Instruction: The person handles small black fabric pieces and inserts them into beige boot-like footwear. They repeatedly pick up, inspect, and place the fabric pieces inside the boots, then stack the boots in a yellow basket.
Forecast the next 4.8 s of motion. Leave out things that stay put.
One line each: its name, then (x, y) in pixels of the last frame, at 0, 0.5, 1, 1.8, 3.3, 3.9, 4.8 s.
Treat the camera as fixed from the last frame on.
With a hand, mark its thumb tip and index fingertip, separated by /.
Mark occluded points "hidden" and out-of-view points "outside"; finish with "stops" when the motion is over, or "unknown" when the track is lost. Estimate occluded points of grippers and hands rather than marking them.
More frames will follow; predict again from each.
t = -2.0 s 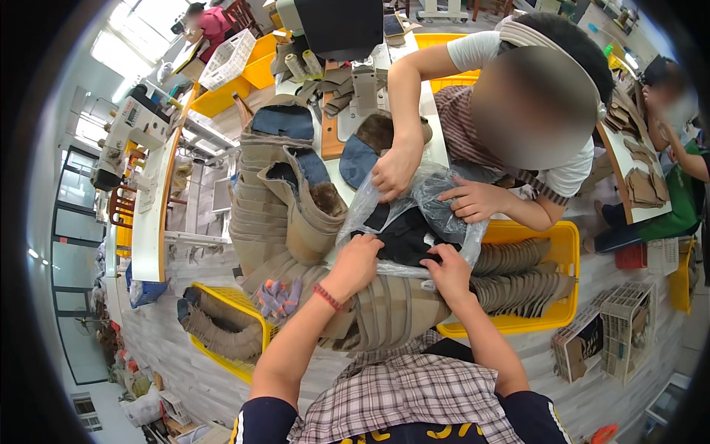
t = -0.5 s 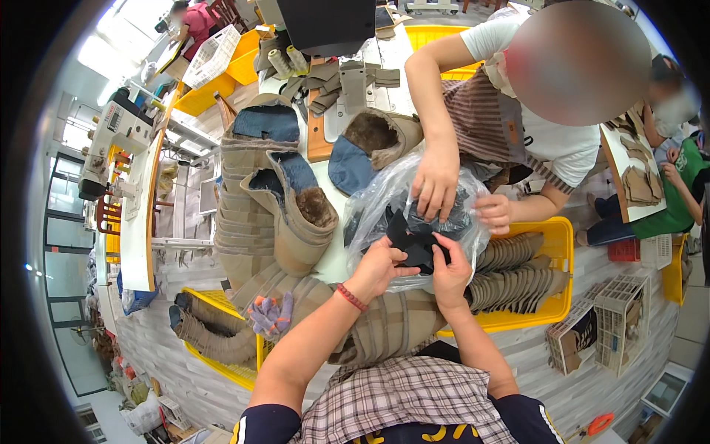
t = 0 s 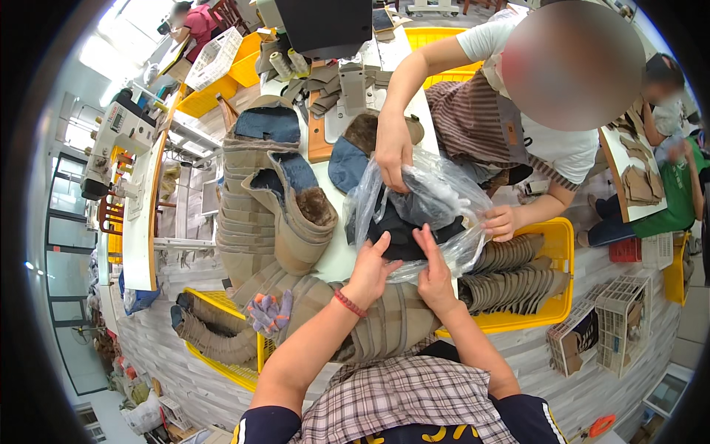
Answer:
large clear plastic bag of black fabric pieces: (413, 222) (413, 229) (414, 220) (546, 261) stops
small clear plastic bag of black fabric pieces: (427, 198) (427, 198) (427, 198) (427, 198) (427, 198) (427, 198) (399, 265)
left hand: (388, 233)/(392, 233) (395, 263)/(390, 251) (352, 255)/(352, 246) (356, 294)/(358, 287) (346, 330)/(347, 324) (342, 328)/(343, 323) (377, 221)/(375, 218)
right hand: (430, 267)/(427, 227) (465, 202)/(467, 194) (421, 252)/(424, 247) (418, 293)/(420, 289) (449, 302)/(461, 302) (414, 268)/(424, 259) (424, 268)/(419, 251)

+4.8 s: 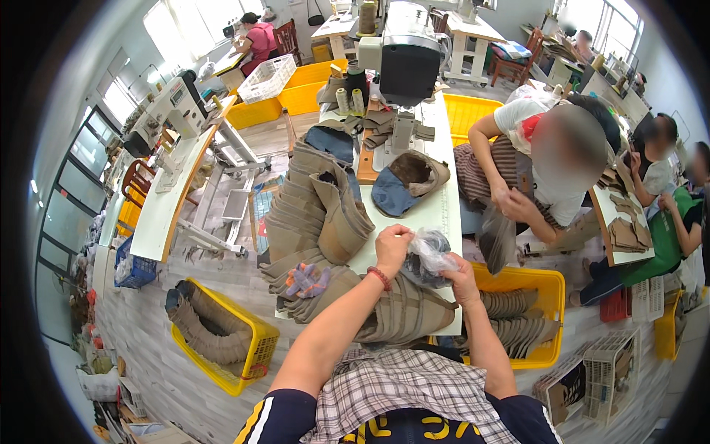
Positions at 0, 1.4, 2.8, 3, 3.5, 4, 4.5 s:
small clear plastic bag of black fabric pieces: (427, 259) (415, 261) (402, 257) (424, 254) (407, 260) (412, 261) (421, 255)
left hand: (410, 233)/(408, 232) (387, 232)/(380, 230) (354, 218)/(352, 208) (402, 258)/(412, 250) (376, 265)/(387, 238) (385, 250)/(386, 236) (399, 260)/(398, 255)
right hand: (442, 273)/(439, 260) (444, 260)/(451, 265) (398, 288)/(402, 268) (393, 282)/(398, 257) (429, 271)/(434, 244) (433, 258)/(432, 254) (447, 269)/(447, 262)

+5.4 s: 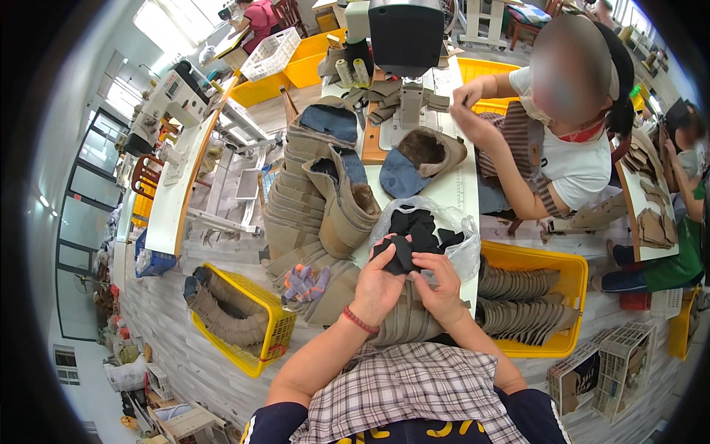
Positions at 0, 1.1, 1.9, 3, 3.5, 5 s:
stack of small black fabric pieces: (396, 255) (393, 282) (384, 291) (385, 295) (391, 303) (394, 294)
left hand: (390, 246)/(393, 235) (401, 281)/(394, 261) (386, 283)/(387, 265) (396, 281)/(392, 270) (398, 289)/(392, 281) (403, 293)/(400, 281)
right hand: (412, 276)/(417, 259) (429, 279)/(417, 278) (425, 279)/(427, 282) (427, 289)/(429, 281) (414, 304)/(416, 300) (429, 278)/(428, 273)

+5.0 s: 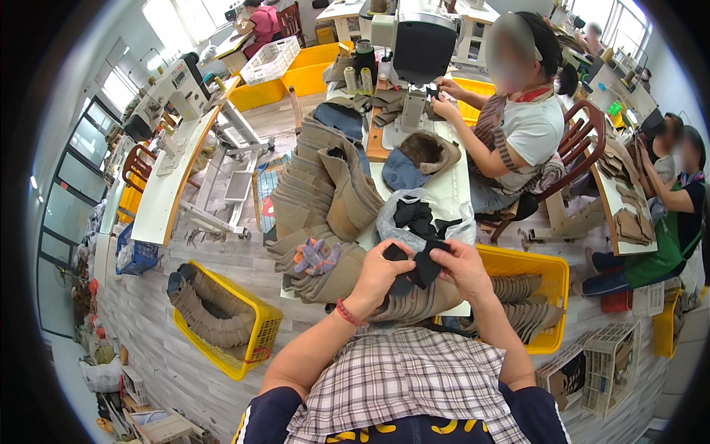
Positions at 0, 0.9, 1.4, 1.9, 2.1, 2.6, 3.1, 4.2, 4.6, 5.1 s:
stack of small black fabric pieces: (404, 266) (412, 264) (401, 261) (406, 263) (406, 264) (411, 266) (406, 265) (398, 263) (364, 268) (354, 282)
small black fabric piece: hidden hidden hidden hidden hidden (430, 248) (447, 250) (434, 262) (419, 285) (447, 227)
left hand: (413, 265)/(410, 253) (415, 260)/(402, 250) (404, 254)/(393, 247) (410, 259)/(398, 247) (412, 261)/(400, 248) (413, 263)/(407, 246) (406, 256)/(401, 240) (392, 249)/(397, 239) (345, 254)/(360, 243) (334, 277)/(352, 254)
right hand: (436, 251)/(434, 248) (438, 243)/(440, 244) (455, 246)/(453, 248) (431, 251)/(433, 255) (430, 251)/(433, 253) (441, 250)/(439, 247) (461, 248)/(461, 250) (447, 262)/(444, 260) (431, 279)/(428, 277) (457, 224)/(455, 224)

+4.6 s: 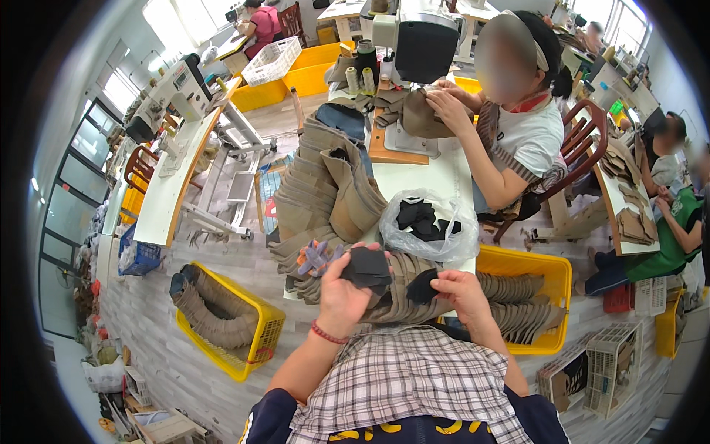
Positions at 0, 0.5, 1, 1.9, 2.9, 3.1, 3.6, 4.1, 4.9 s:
stack of small black fabric pieces: (367, 270) (357, 283) (376, 270) (389, 274) (401, 268) (405, 277) stops
small black fabric piece: (423, 286) (452, 229) (440, 221) (445, 190) stops
small black fabric piece: hidden hidden hidden hidden hidden hidden (439, 251) (435, 253) (425, 266)
left hand: (348, 256)/(364, 245) (338, 279)/(356, 256) (362, 260)/(377, 244) (379, 264)/(389, 253) (395, 261)/(405, 241) (400, 270)/(407, 253) (401, 262)/(397, 257) (404, 261)/(399, 257) (412, 267)/(408, 261)
right hand: (434, 281)/(432, 279) (461, 225)/(459, 225) (444, 216)/(445, 218) (449, 185)/(451, 187) (411, 272)/(410, 257) (422, 262)/(426, 260) (449, 248)/(446, 250) (443, 256)/(443, 255) (433, 266)/(434, 258)

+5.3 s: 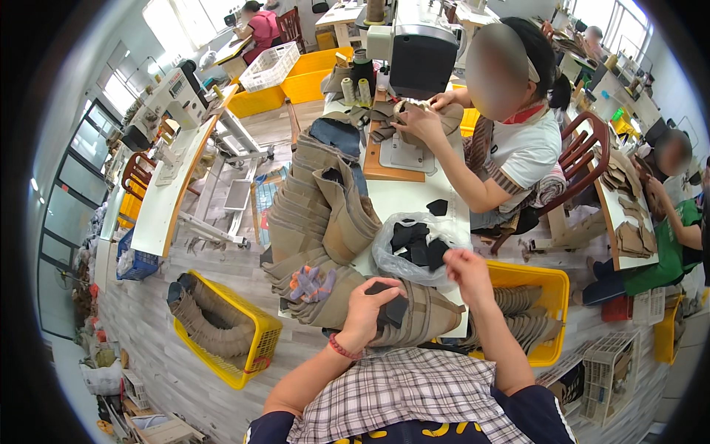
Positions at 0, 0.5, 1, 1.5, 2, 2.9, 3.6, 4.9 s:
stack of small black fabric pieces: (388, 305) (388, 302) (387, 297) (392, 296) (391, 300) (396, 303) (401, 311) (404, 322)
small black fabric piece: (437, 253) (441, 203) (438, 210) stops
left hand: (397, 289)/(397, 284) (381, 293)/(389, 279) (379, 289)/(384, 278) (379, 292)/(385, 275) (386, 294)/(390, 279) (392, 291)/(388, 280) (397, 302)/(395, 285) (399, 313)/(403, 303)
right hand: (446, 255)/(446, 256) (447, 205)/(449, 208) (448, 214)/(449, 216) (444, 218)/(443, 217) (410, 304)/(412, 292) (434, 302)/(429, 294) (433, 297)/(428, 293) (433, 308)/(432, 305)

